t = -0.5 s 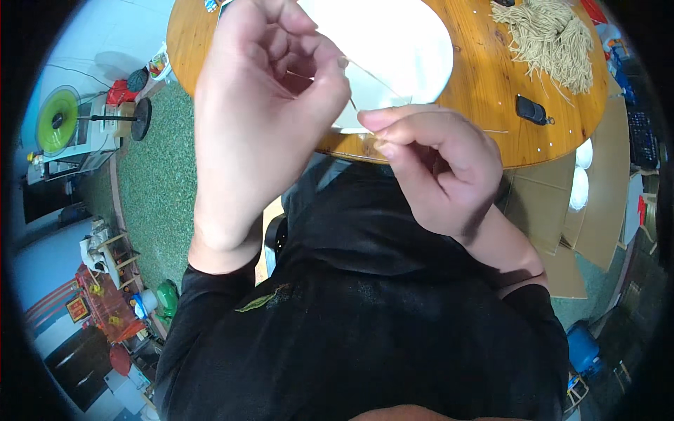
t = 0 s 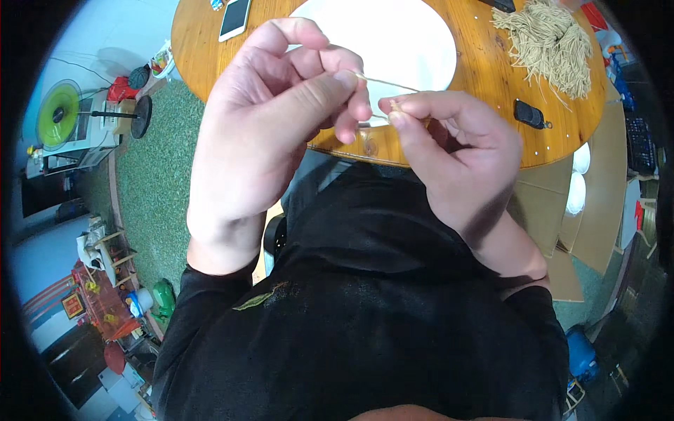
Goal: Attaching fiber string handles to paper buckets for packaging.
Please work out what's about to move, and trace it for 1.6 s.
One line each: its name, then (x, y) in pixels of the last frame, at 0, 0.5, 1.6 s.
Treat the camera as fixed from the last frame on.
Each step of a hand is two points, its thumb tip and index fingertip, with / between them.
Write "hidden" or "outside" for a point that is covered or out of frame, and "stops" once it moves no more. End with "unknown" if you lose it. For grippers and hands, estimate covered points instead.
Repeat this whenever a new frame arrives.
tan fiber string: (388, 84) (383, 80) (401, 106)
left hand: (330, 78)/(335, 34) (359, 86)/(342, 48) (380, 124)/(386, 91)
right hand: (400, 123)/(401, 112) (398, 112)/(395, 102) (416, 111)/(404, 97)

